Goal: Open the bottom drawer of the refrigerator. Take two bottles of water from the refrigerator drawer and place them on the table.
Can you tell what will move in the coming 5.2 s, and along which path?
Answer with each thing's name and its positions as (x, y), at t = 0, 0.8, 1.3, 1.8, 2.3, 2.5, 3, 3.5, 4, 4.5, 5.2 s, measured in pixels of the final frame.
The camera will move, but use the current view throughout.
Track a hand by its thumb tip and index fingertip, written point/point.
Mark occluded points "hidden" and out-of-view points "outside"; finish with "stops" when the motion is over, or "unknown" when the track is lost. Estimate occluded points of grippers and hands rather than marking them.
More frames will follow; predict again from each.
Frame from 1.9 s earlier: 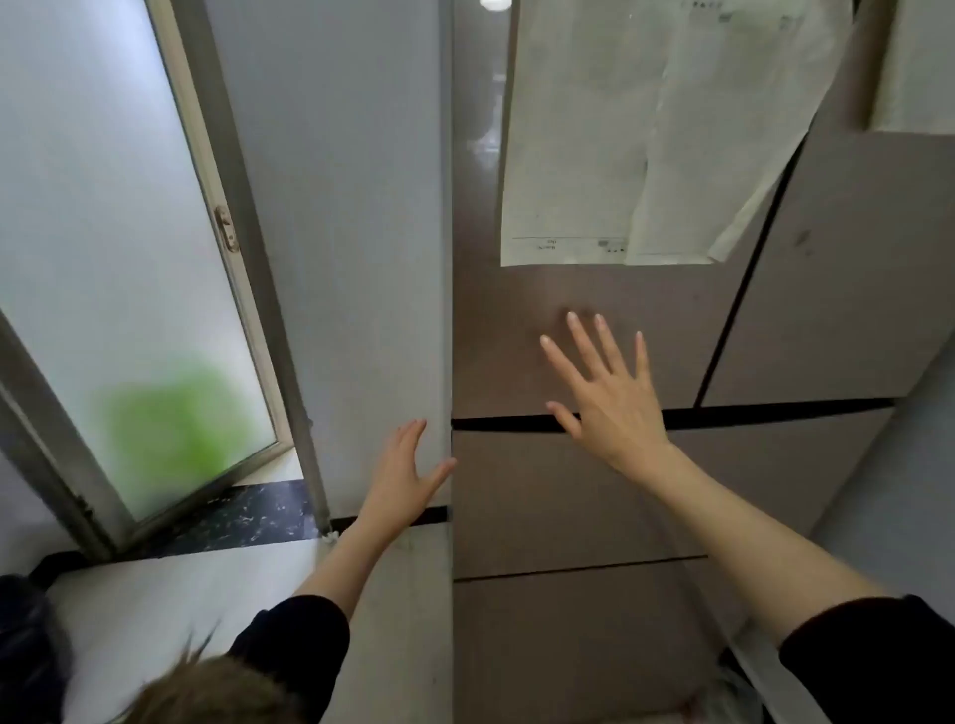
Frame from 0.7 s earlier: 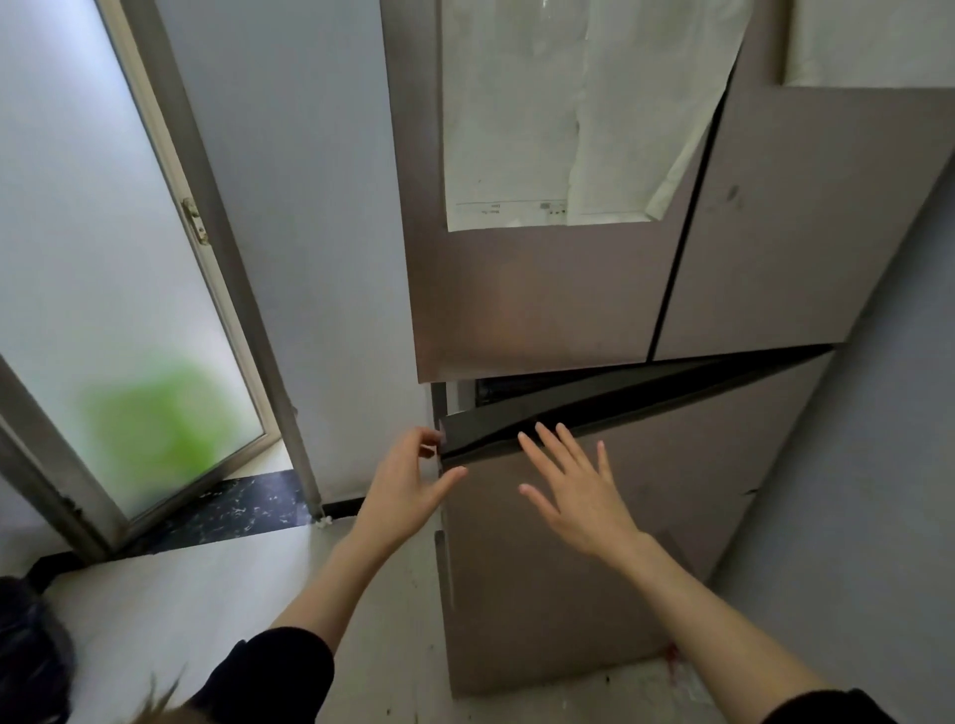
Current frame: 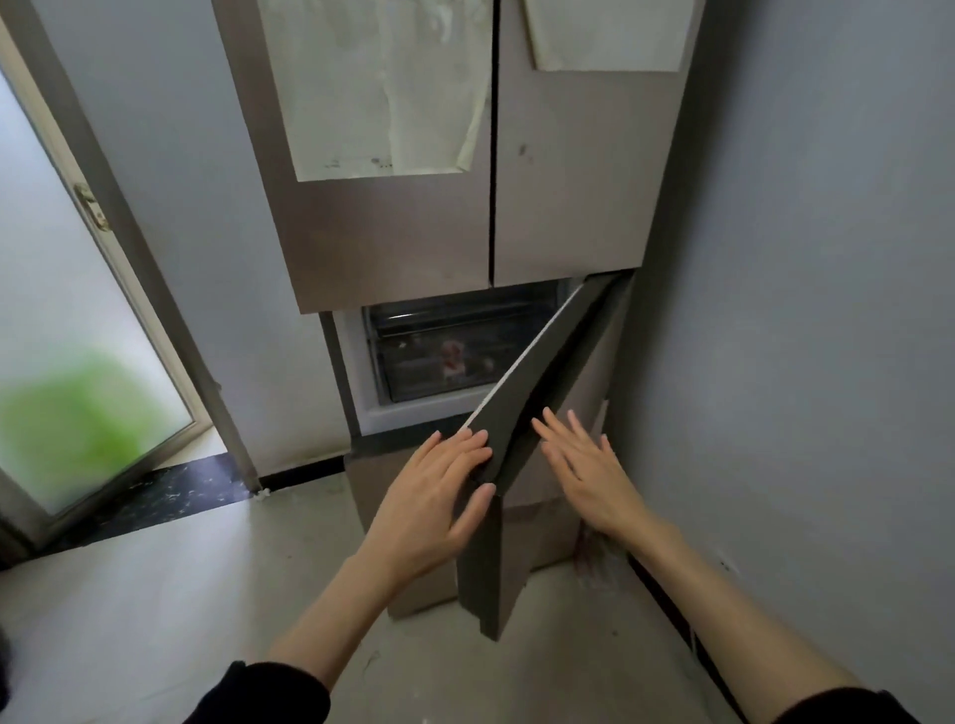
lower refrigerator door: (545, 448) (700, 467) (710, 418) stops
clear plastic refrigerator drawer: (455, 358) (455, 358) (455, 358) (455, 358) (455, 358) (455, 358) (469, 356) (480, 367) (489, 386) (502, 404) (496, 403)
left hand: (496, 483)/(500, 442) (774, 558)/(786, 484) (603, 466)/(594, 407) (461, 388)/(442, 376) (395, 352)/(416, 356) (389, 350)/(414, 342) (389, 347)/(409, 341) (398, 368)/(421, 371) (404, 399)/(428, 403) (414, 433)/(443, 432) (425, 387)/(445, 397)
right hand: (541, 442)/(529, 414) (824, 481)/(812, 448) (689, 437)/(701, 388) (531, 378)/(537, 357) (549, 334)/(525, 345) (548, 326)/(522, 335) (550, 318)/(518, 324) (558, 338)/(537, 351) (580, 360)/(555, 377) (603, 389)/(575, 409) (582, 374)/(569, 395)

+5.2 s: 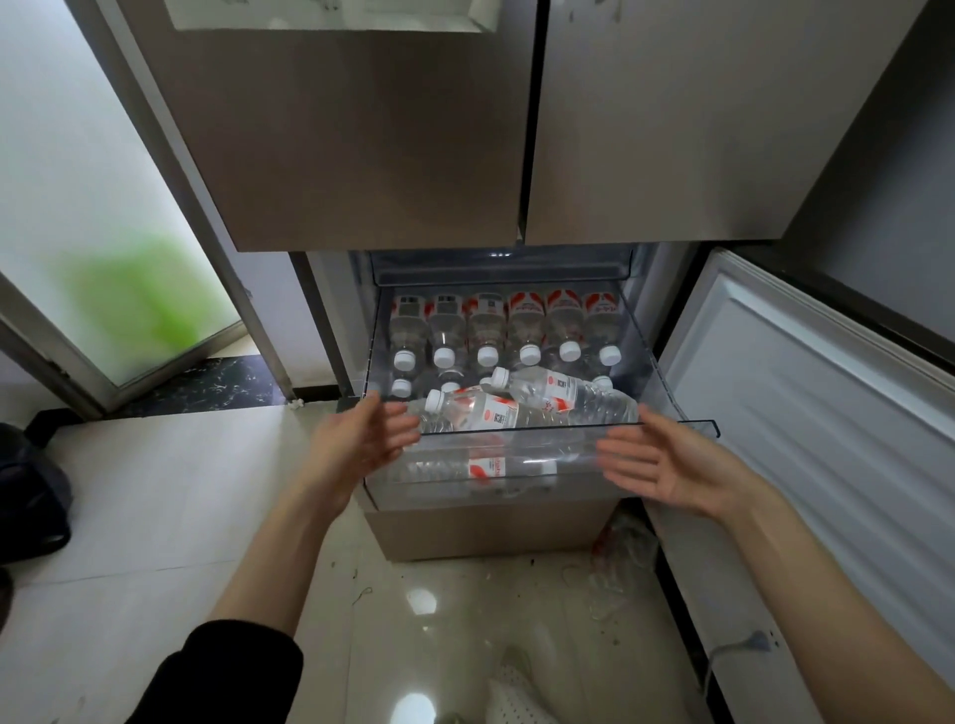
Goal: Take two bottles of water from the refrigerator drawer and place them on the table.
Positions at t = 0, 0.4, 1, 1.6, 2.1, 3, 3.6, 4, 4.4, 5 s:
water bottle with red label: (489, 412) (504, 411) (516, 397) (530, 374) (514, 365) hidden hidden hidden hidden hidden
water bottle with red label: (564, 396) (559, 387) (537, 387) (572, 381) (563, 358) hidden hidden hidden hidden hidden
left hand: (381, 393)/(411, 410) (455, 405)/(442, 376) (474, 382)/(468, 379) (510, 332)/(502, 317) (509, 334)/(488, 319) unknown
right hand: (629, 410)/(601, 436) (558, 365)/(555, 364) (538, 399)/(541, 373) (562, 381)/(559, 344) (546, 355)/(555, 319) outside unknown

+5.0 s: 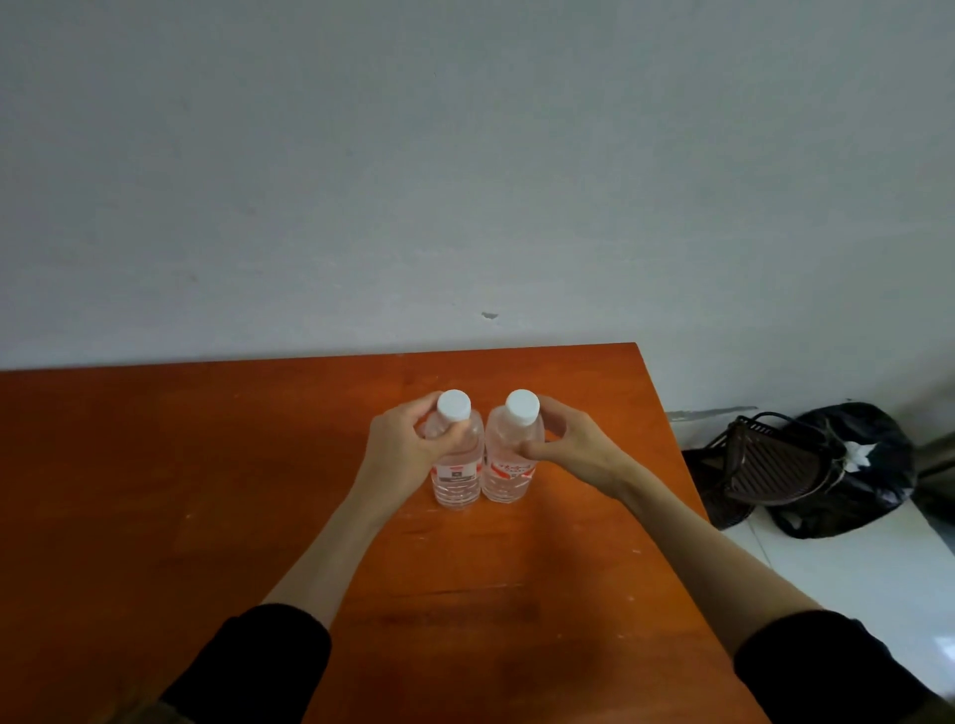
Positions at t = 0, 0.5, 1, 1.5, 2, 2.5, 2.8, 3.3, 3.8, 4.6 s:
water bottle with red label: (457, 455) (457, 455) (445, 440) stops
water bottle with red label: (510, 452) (513, 451) (499, 433) stops
left hand: (470, 422)/(453, 382) (483, 426)/(457, 377) outside unknown
right hand: (512, 449)/(509, 400) (517, 450)/(521, 392) outside unknown

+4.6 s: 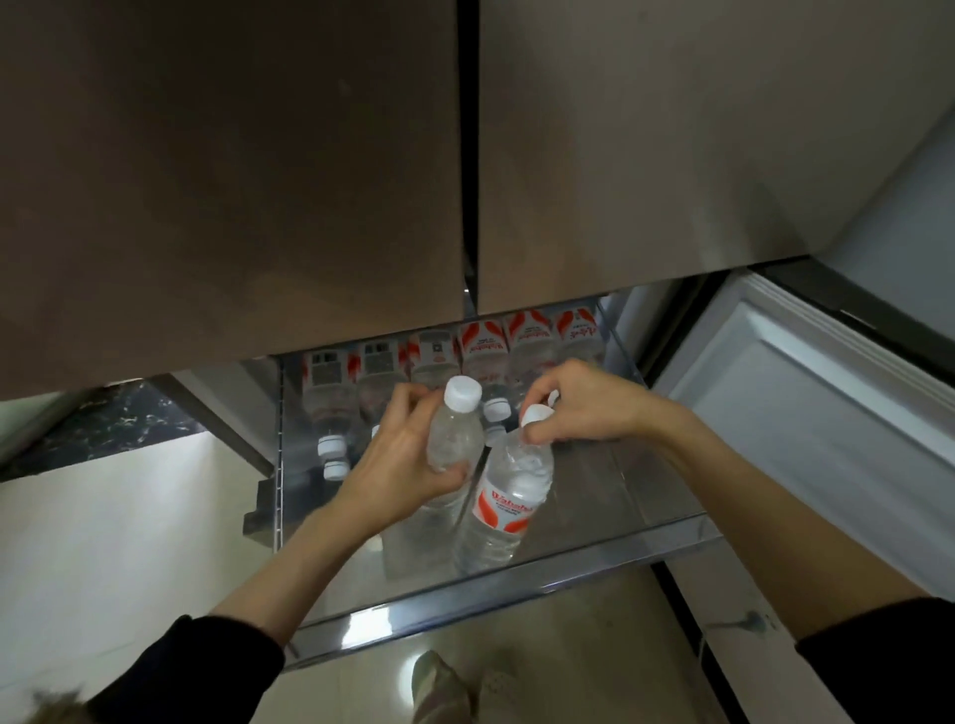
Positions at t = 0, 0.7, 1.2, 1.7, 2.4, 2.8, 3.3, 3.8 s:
water bottle with red label: (452, 448) (452, 471) (437, 475) (166, 576) hidden hidden hidden hidden
water bottle with red label: (507, 496) (506, 512) (506, 515) (383, 568) hidden hidden hidden hidden
left hand: (471, 467)/(455, 385) (465, 449)/(464, 409) (445, 432)/(432, 402) outside unknown
right hand: (520, 437)/(517, 427) (497, 497)/(513, 450) (509, 469)/(514, 440) (286, 429)/(288, 378) unknown

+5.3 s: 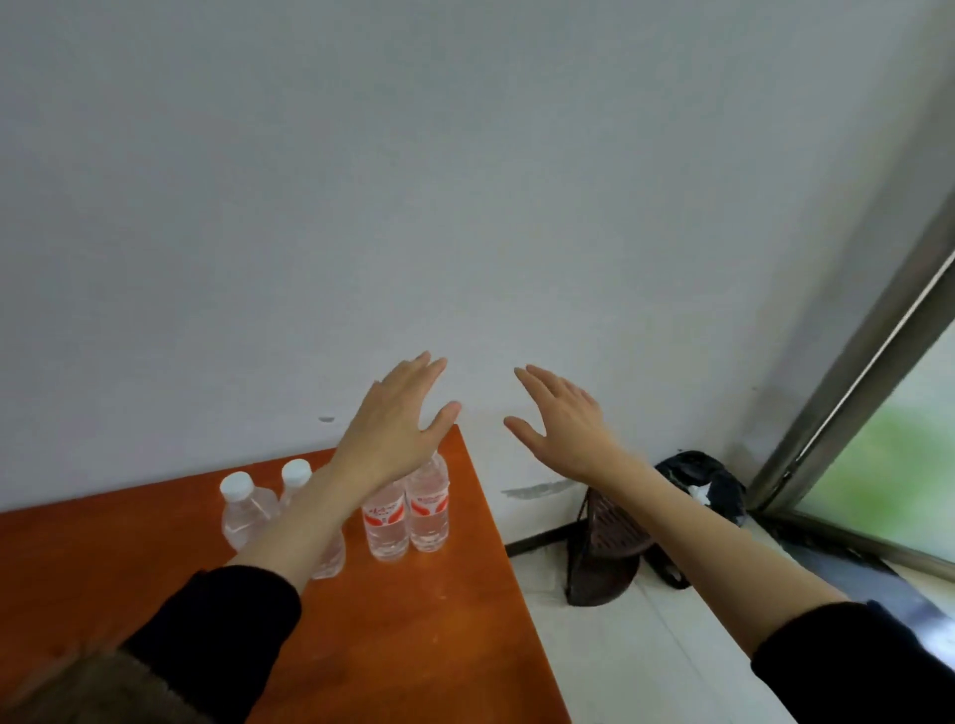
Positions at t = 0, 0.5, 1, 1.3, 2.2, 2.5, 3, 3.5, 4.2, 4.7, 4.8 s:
left hand: (456, 397)/(445, 349) (873, 541)/(873, 415) unknown
right hand: (505, 411)/(518, 359) outside unknown

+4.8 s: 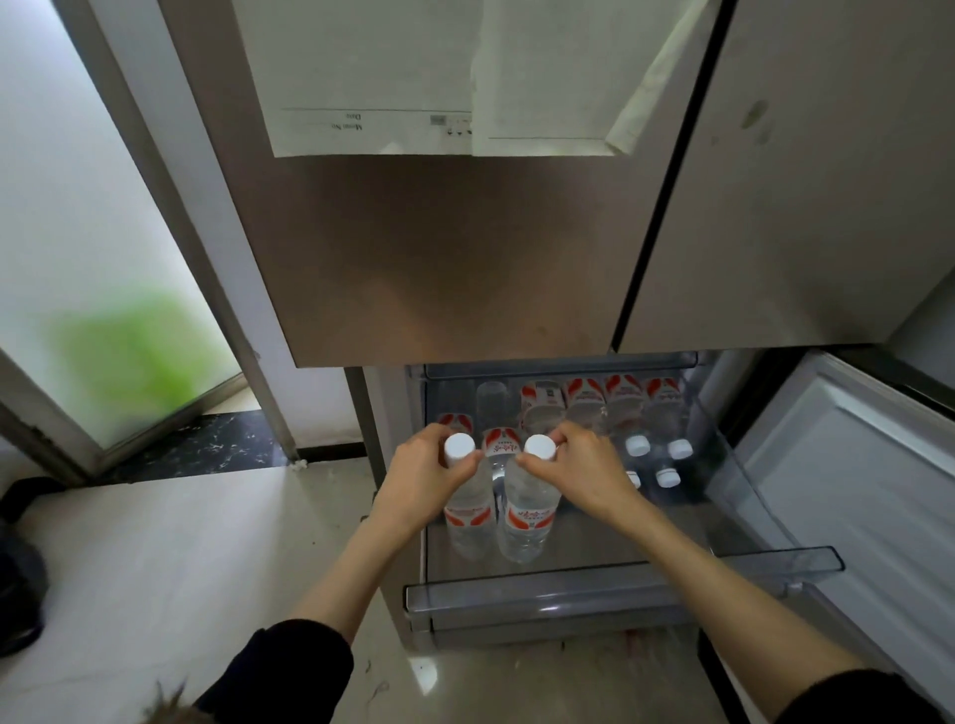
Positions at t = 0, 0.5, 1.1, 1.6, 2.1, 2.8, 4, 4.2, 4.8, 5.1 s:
water bottle with red label: (469, 503) (471, 499) (483, 496) (306, 527) hidden hidden hidden hidden hidden hidden
water bottle with red label: (530, 503) (529, 504) (539, 496) (438, 508) hidden hidden hidden hidden hidden hidden
left hand: (481, 449)/(462, 433) (471, 466)/(461, 439) (476, 438)/(464, 430) (225, 411)/(221, 421) unknown
right hand: (517, 455)/(545, 451) (530, 485)/(521, 447) (527, 447)/(521, 428) (382, 412)/(380, 395) outside unknown

